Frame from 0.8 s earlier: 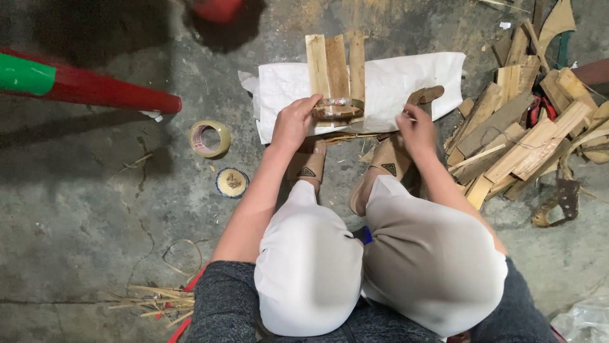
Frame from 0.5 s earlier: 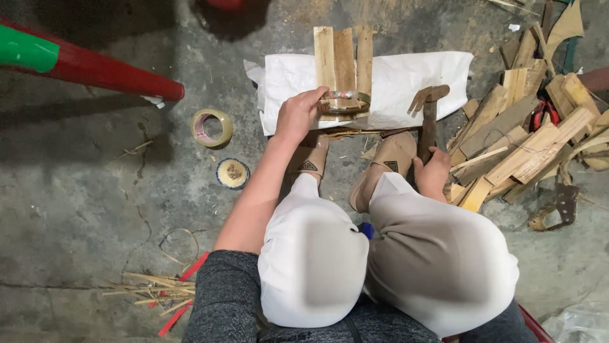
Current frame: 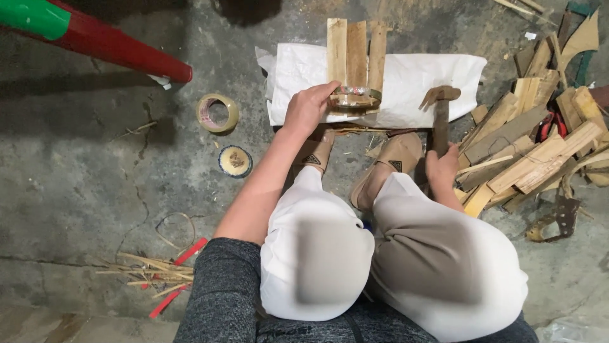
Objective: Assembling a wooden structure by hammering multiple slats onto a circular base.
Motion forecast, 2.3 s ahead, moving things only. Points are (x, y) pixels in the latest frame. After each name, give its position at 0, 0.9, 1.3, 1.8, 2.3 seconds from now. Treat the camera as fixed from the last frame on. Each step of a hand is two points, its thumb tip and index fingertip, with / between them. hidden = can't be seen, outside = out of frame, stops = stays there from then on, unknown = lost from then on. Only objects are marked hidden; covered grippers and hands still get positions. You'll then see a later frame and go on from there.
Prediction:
claw hammer with wooden handle: (441, 131) (385, 135) (388, 130) (391, 128) (386, 129)
right hand: (432, 153)/(447, 144) (390, 147)/(400, 131) (394, 145)/(401, 126) (400, 140)/(404, 122) (399, 140)/(398, 122)

